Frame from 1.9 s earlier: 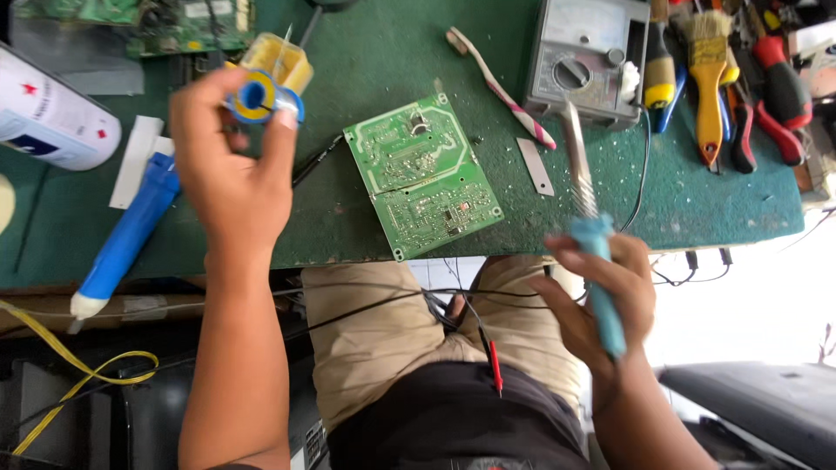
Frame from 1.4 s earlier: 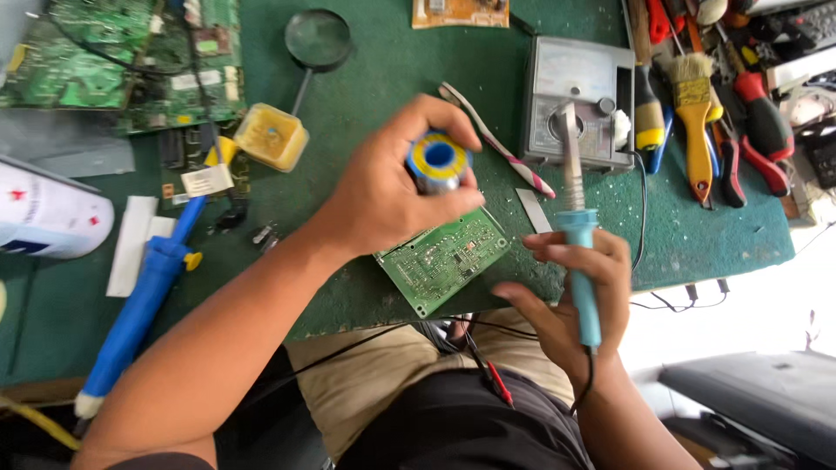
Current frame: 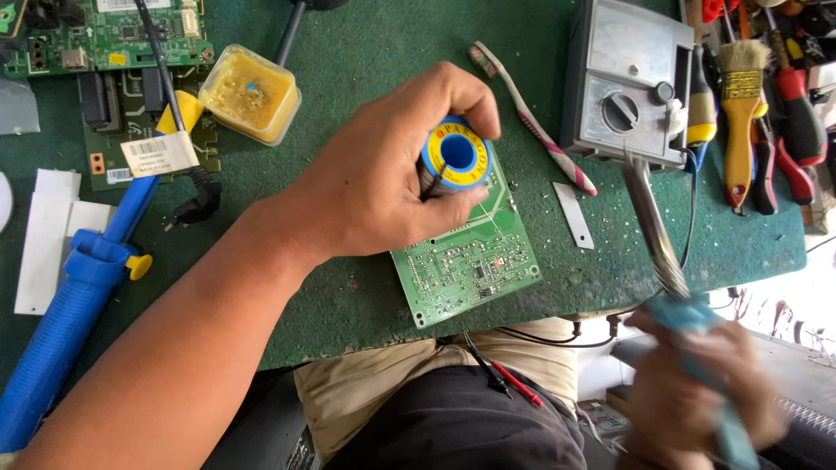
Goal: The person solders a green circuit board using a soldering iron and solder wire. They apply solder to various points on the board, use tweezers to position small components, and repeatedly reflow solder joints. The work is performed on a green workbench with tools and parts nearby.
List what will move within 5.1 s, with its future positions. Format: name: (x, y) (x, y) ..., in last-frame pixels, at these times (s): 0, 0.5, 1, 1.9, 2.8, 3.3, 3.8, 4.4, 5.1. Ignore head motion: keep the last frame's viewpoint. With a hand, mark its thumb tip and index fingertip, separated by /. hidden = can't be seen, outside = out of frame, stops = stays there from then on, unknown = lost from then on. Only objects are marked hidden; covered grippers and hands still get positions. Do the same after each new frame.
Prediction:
blue and yellow solder spool: (455, 157) (460, 167) (469, 193) (479, 190) (479, 196) (480, 200) (483, 209) stops
soldering iron with light blue handle: (679, 307) (587, 246) (696, 367) (592, 370) (589, 362) stops
left hand: (476, 196)/(483, 137) (479, 197)/(481, 144) (470, 222)/(491, 180) (467, 219)/(495, 186) (460, 224)/(497, 192) (457, 226)/(497, 194) (462, 234)/(504, 203) stops
right hand: (693, 338)/(652, 329) (516, 306)/(570, 286) (754, 399)/(737, 376) (618, 403)/(627, 390) (600, 408)/(620, 366) (595, 409)/(618, 368) (595, 401)/(617, 371) stops

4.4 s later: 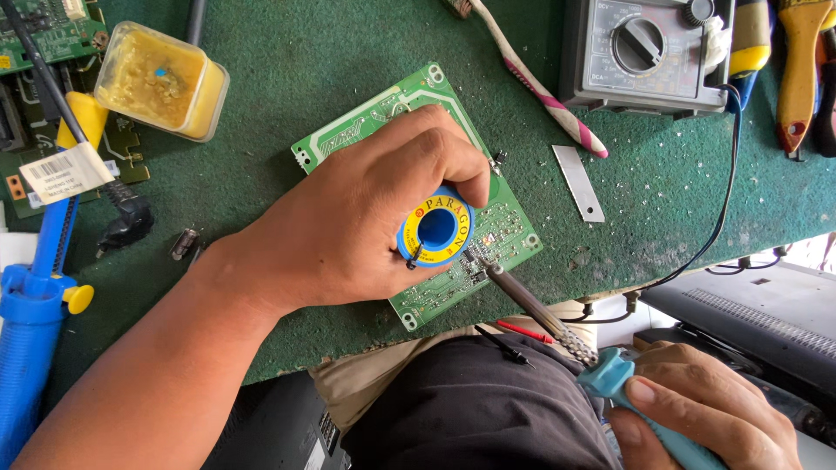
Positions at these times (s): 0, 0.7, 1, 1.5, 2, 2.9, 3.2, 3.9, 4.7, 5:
blue and yellow solder spool: (435, 228) (433, 226) (436, 231) (438, 233) (443, 240) (448, 245) (449, 249) (450, 248) (443, 235) (445, 237)
left hand: (426, 239)/(470, 205) (431, 236)/(470, 203) (427, 241)/(471, 208) (422, 242)/(474, 213) (425, 252)/(478, 216) (427, 252)/(482, 223) (426, 257)/(486, 229) (428, 257)/(487, 229) (436, 245)/(477, 212) (432, 245)/(475, 214)
right hand: (609, 411)/(635, 382) (606, 411)/(629, 378) (604, 402)/(627, 375) (603, 403)/(625, 376) stops

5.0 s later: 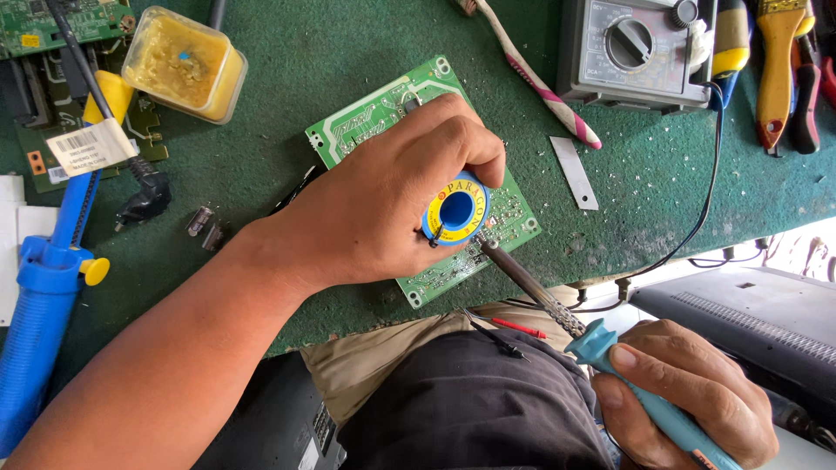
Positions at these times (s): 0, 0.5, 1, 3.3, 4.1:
blue and yellow solder spool: (455, 210) (438, 170) (380, 93) (384, 97) (419, 129)
soldering iron with light blue handle: (589, 341) (639, 360) (699, 314) (706, 270) (696, 191)
left hand: (441, 221)/(484, 186) (450, 187)/(464, 137) (428, 111)/(395, 51) (438, 120)/(404, 59) (463, 160)/(444, 88)
right hand: (598, 372)/(619, 350) (659, 408)/(680, 370) (698, 346)/(649, 339) (735, 305)/(752, 281) (587, 227)/(680, 249)

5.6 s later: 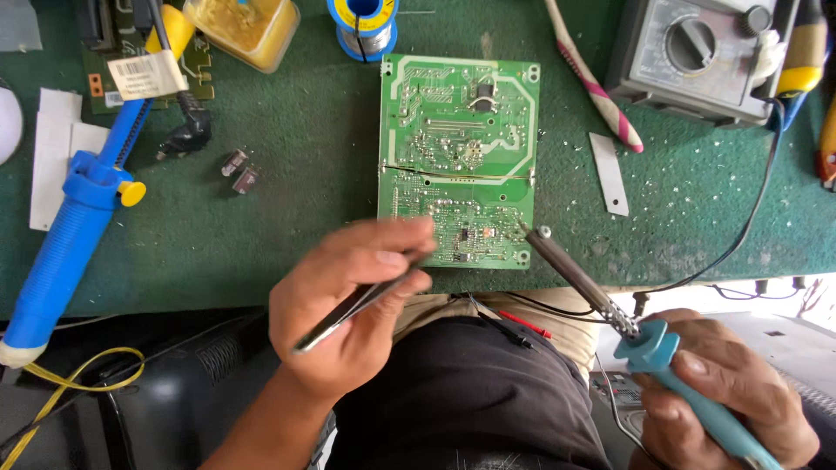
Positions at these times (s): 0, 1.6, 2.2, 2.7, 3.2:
soldering iron with light blue handle: (643, 345) (610, 340) (612, 339) (702, 347) (691, 376)
green circuit board: (458, 162) (458, 162) (458, 162) (458, 162) (440, 157)
black tweezers: (362, 299) (405, 264) (412, 264) (399, 259) (389, 267)
left hand: (420, 280)/(395, 268) (447, 253)/(431, 245) (451, 257)/(433, 246) (438, 253)/(418, 240) (435, 256)/(413, 245)
right hand: (679, 403)/(692, 352) (627, 377)/(641, 335) (634, 375)/(647, 335) (742, 380)/(758, 361) (721, 433)/(737, 392)

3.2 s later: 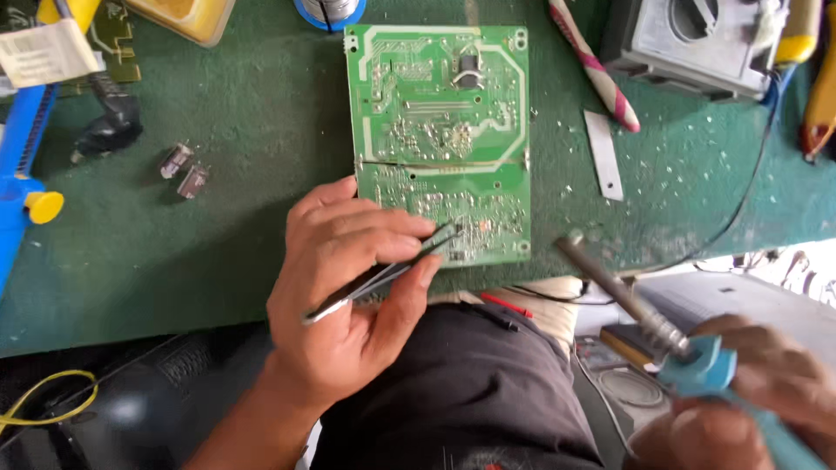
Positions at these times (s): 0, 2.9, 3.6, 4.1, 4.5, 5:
blue and yellow solder spool: (329, 9) (329, 9) (329, 9) (687, 107) (615, 230) (522, 124)
soldering iron with light blue handle: (696, 364) (757, 335) (741, 323) outside (806, 209) (769, 340)
green circuit board: (440, 145) (485, 150) stops
black tweezers: (380, 275) (378, 262) outside (638, 20) (574, 164) (480, 58)
left hand: (433, 259)/(408, 249) (429, 256)/(406, 243) (344, 22)/outside (665, 186)/(645, 85) (614, 297)/(642, 202) (542, 202)/(535, 110)
right hand: (728, 420)/(746, 380) (779, 330)/(772, 364) (781, 373)/(787, 343) (749, 306)/outside (657, 252)/(779, 277) (822, 360)/(744, 352)

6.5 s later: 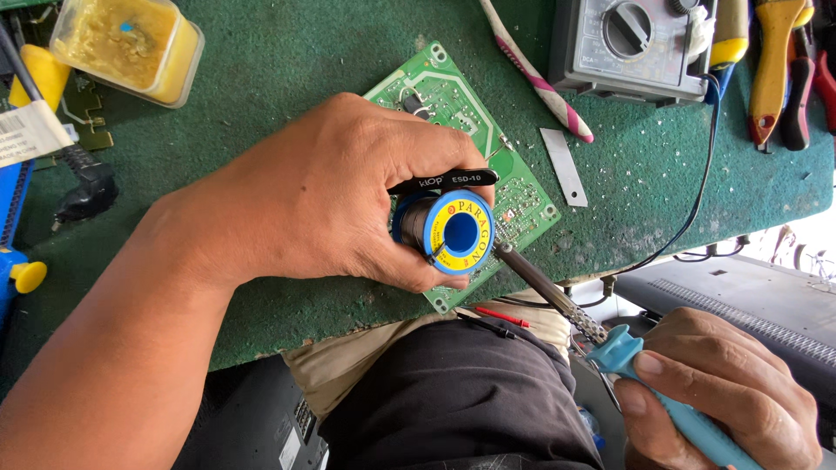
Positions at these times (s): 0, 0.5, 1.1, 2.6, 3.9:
black tweezers: (441, 181) (444, 180) (453, 190) (454, 188) (460, 193)
left hand: (441, 273)/(476, 184) (441, 278)/(472, 186) (451, 281)/(478, 197) (445, 279)/(476, 195) (451, 279)/(482, 205)

